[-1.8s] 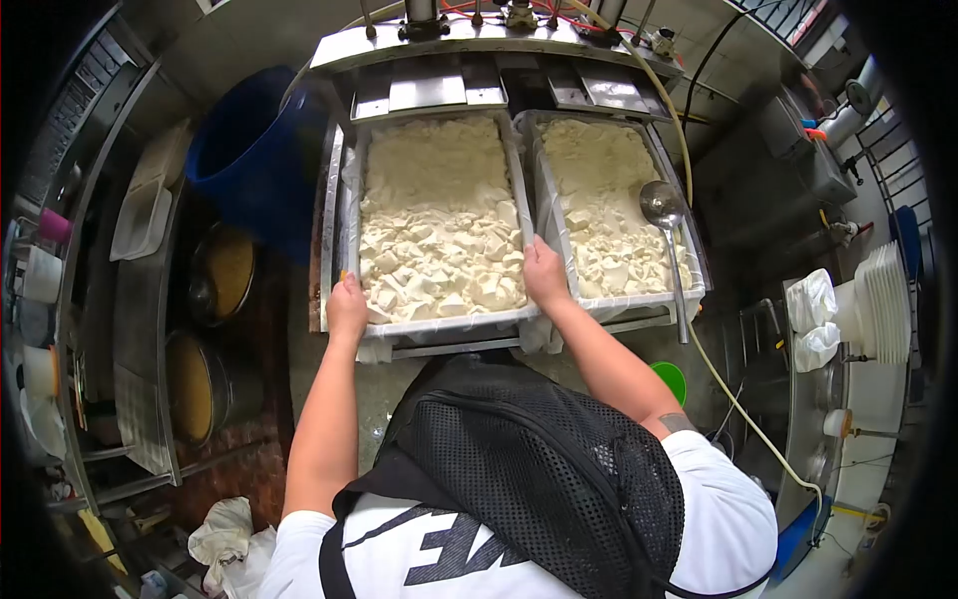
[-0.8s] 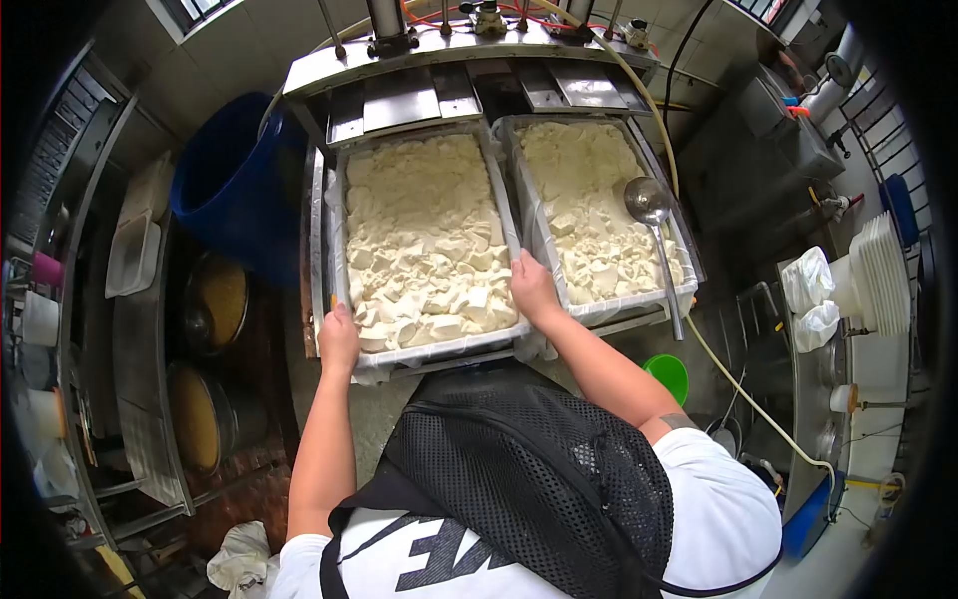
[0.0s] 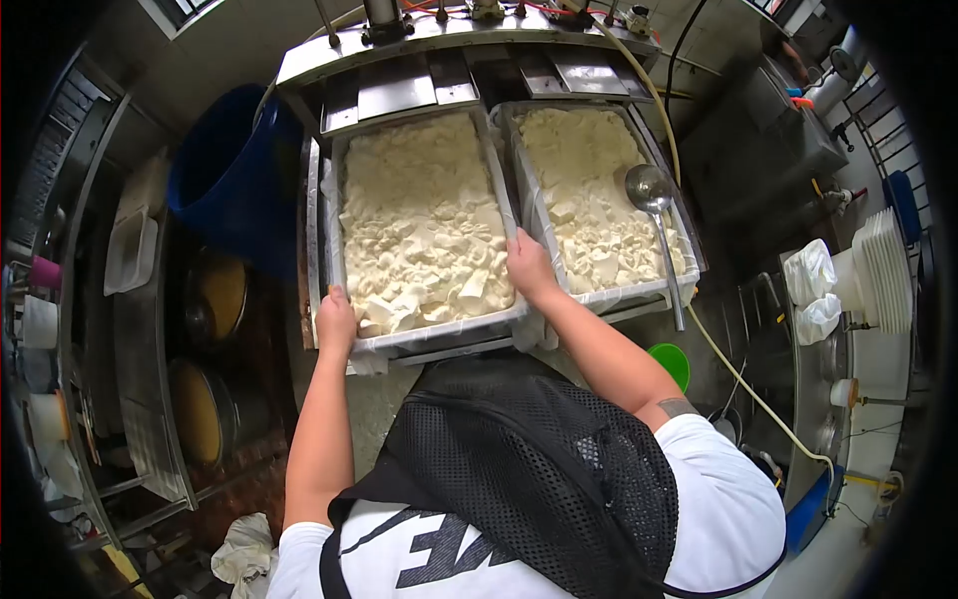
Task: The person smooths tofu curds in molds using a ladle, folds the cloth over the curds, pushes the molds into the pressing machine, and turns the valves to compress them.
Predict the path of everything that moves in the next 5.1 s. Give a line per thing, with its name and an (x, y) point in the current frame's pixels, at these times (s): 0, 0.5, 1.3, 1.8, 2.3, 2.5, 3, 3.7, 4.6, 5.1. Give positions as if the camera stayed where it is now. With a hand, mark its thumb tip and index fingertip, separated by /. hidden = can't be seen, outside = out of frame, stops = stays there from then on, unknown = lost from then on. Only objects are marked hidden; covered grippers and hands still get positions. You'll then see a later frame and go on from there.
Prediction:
steel ladle: (659, 223) (659, 223) (652, 224) (662, 228) (527, 230) (408, 259) (380, 294) stops
left hand: (338, 287)/(342, 303) (339, 290)/(342, 304) (331, 318)/(346, 322) (388, 336)/(368, 325) (558, 309)/(556, 311) (461, 313)/(463, 316) (498, 295)/(476, 290) (555, 247)/(545, 264) stops
right hand: (514, 242)/(513, 244) (514, 243)/(512, 242) (628, 267)/(637, 252) (669, 296)/(671, 286) (588, 325)/(581, 294) (574, 339)/(555, 317) (688, 229)/(684, 226) (684, 233)/(680, 238) stops

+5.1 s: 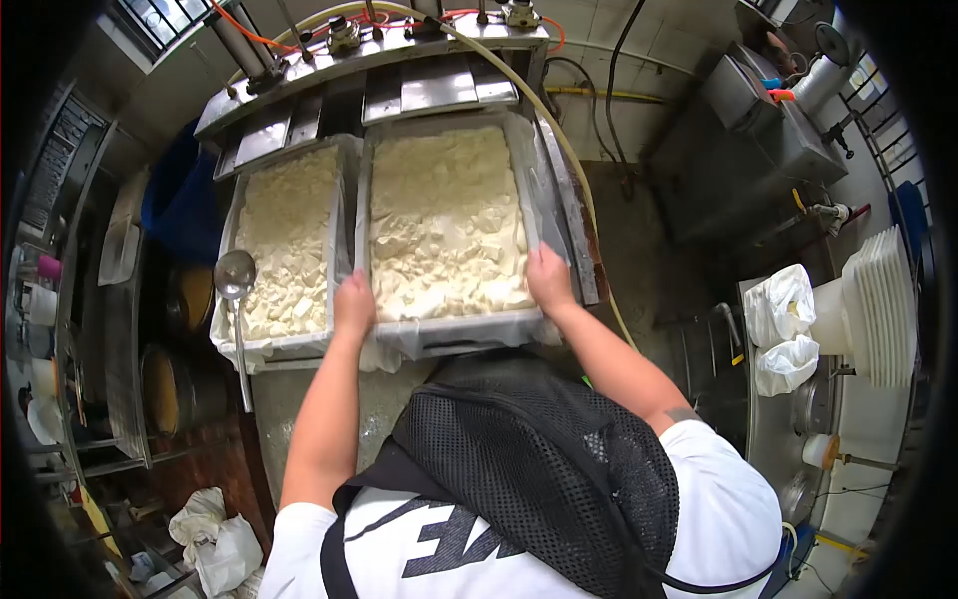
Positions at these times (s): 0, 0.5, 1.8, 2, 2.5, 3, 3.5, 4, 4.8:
white cheesecloth: (454, 329) (454, 329) (452, 328) (463, 330) (544, 227) (514, 225) (500, 256) (496, 250) (439, 254)
left hand: (360, 274)/(363, 289) (359, 277)/(363, 293) (347, 344)/(354, 351) (355, 355)/(340, 352) (392, 321)/(391, 322) (526, 251)/(531, 262) (453, 327)/(447, 319) (476, 318)/(459, 307) (369, 365)/(364, 360)
right hand: (534, 254)/(534, 259) (536, 255)/(539, 251) (551, 265)/(534, 278) (544, 272)/(530, 282) (557, 247)/(559, 240) (542, 256)/(531, 253) (525, 154)/(516, 155) (494, 116)/(496, 110) (371, 127)/(373, 116)

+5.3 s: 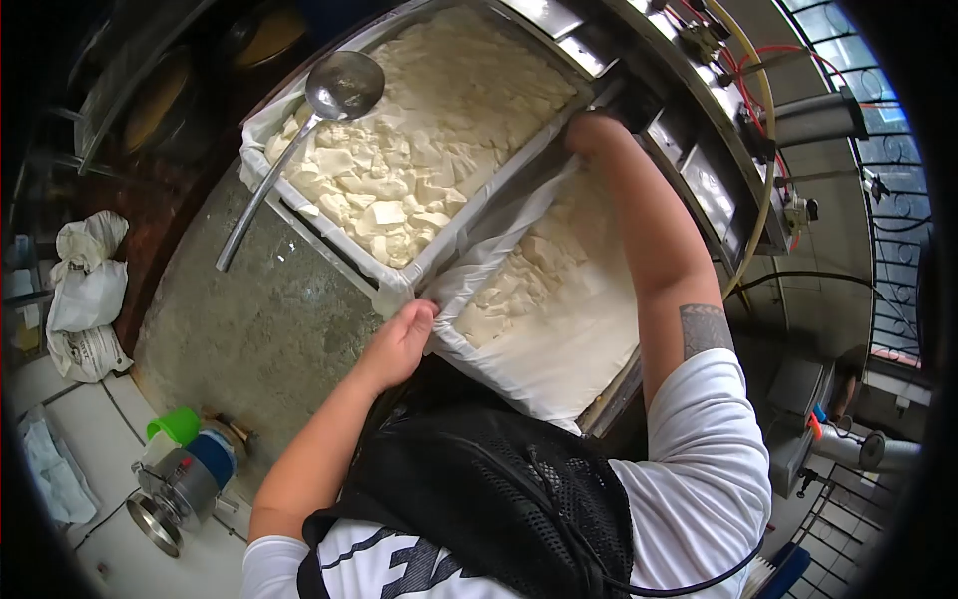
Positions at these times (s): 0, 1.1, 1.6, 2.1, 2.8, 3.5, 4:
white cheesecloth: (554, 307) (564, 284) (586, 287) (613, 368) (594, 379) (587, 305) (587, 305)
left hand: (433, 313)/(432, 305) (489, 364)/(520, 335) (489, 350)/(514, 314) (528, 464)/(537, 447) (488, 369)/(497, 365) (503, 281)/(477, 277) (606, 188)/(607, 155)
right hand: (573, 144)/(578, 145) (572, 141)/(589, 132) (683, 221)/(689, 223) (566, 461)/(567, 453) (594, 463)/(584, 451) (604, 414)/(603, 409) (687, 320)/(702, 317)

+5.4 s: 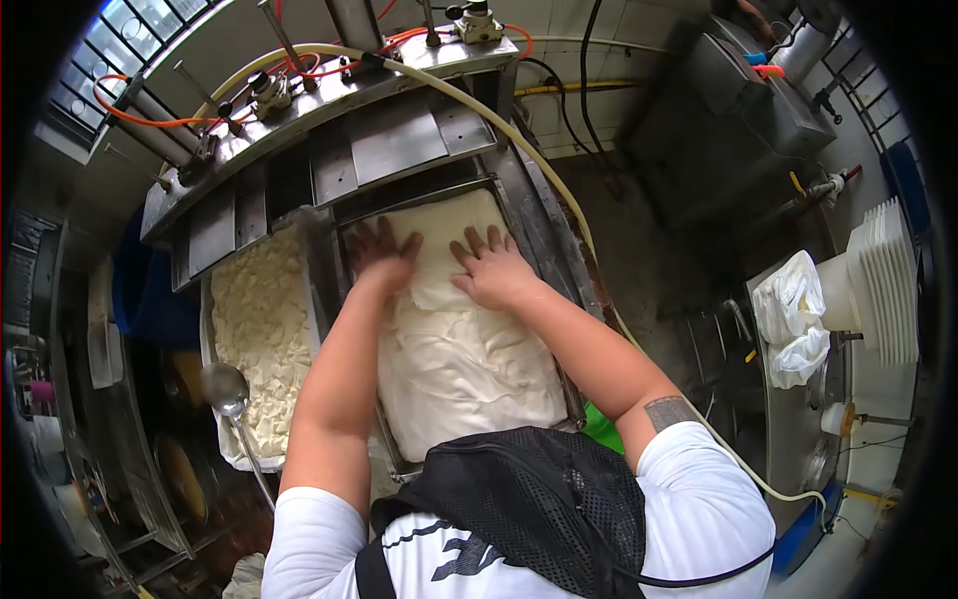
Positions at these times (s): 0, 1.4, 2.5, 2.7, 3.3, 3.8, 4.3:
metal tofu mold with curds: (457, 329) (444, 311) (421, 204) (419, 203) (414, 201) (409, 208) (409, 208)
white cheesecloth: (457, 322) (409, 184) (409, 184) (409, 184) (409, 184) (409, 184) hidden
left hand: (415, 239)/(377, 218) (336, 311)/(355, 333) (364, 220)/(375, 225) (379, 208)/(391, 203) (383, 205)/(391, 201) (383, 221)/(393, 213) (381, 297)/(388, 292)
right hand: (462, 278)/(463, 243) (539, 298)/(541, 299) (487, 55)/(500, 59) (433, 1)/outside (476, 8)/outside (480, 9)/(471, 3) (503, 2)/(511, 5)

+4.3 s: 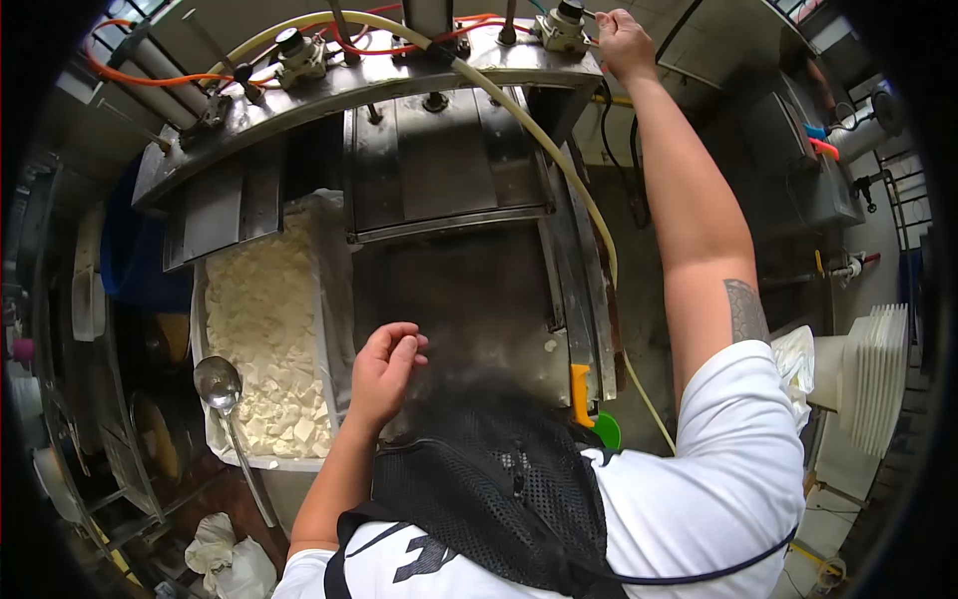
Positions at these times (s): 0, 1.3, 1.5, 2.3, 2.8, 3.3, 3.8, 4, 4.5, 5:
steel ladle: (230, 425) (230, 425) (231, 420) (582, 537) (579, 527) (588, 409) stops
white cheesecloth: (277, 463) (277, 463) (277, 463) (277, 463) (277, 463) (277, 463) (277, 463) (277, 463) (239, 472) (344, 438)
left hand: (410, 340)/(416, 331) (267, 490)/(242, 491) (261, 478)/(246, 478) (356, 537)/(352, 526) (400, 573)/(394, 560) (336, 561)/(329, 554) (250, 502)/(246, 492) (207, 455)/(210, 442) (209, 471)/(214, 471) (251, 467)/(238, 451)
right hand: (604, 17)/(609, 22) (568, 478)/(561, 470) (520, 519)/(518, 506) (548, 549)/(549, 548) (568, 536)/(567, 533) (535, 553)/(531, 551) (483, 504)/(482, 495) (359, 472)/(371, 450) (344, 440)/(353, 424) (348, 407)/(350, 407)

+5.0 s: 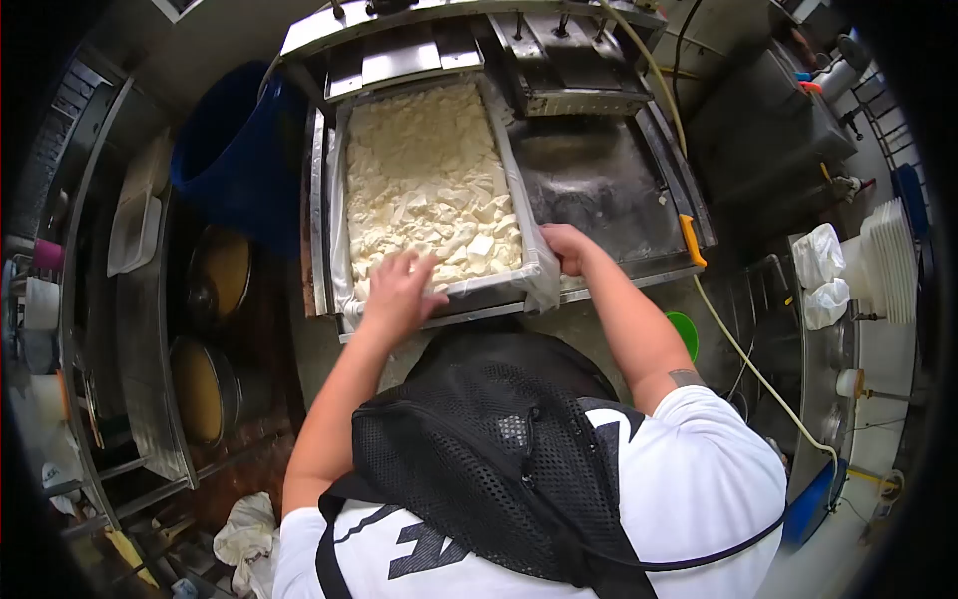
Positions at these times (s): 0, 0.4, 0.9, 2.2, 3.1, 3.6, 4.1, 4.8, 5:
white cheesecloth: (516, 270) (540, 209) (500, 197) (403, 246) (409, 194) (432, 212) (425, 243) (425, 198) (425, 198)
left hand: (428, 278)/(414, 255) (495, 234)/(490, 235) (506, 259)/(487, 246) (337, 310)/(354, 322) (392, 285)/(391, 266) (415, 331)/(409, 332) (355, 300)/(373, 297) (350, 248)/(342, 254) (354, 253)/(344, 261)
right hand: (529, 226)/(526, 233) (557, 207)/(559, 210) (509, 141)/(502, 150) (337, 171)/(338, 168) (481, 220)/(480, 209) (532, 306)/(534, 298) (496, 279)/(480, 279) (518, 227)/(529, 213) (453, 160)/(458, 133)

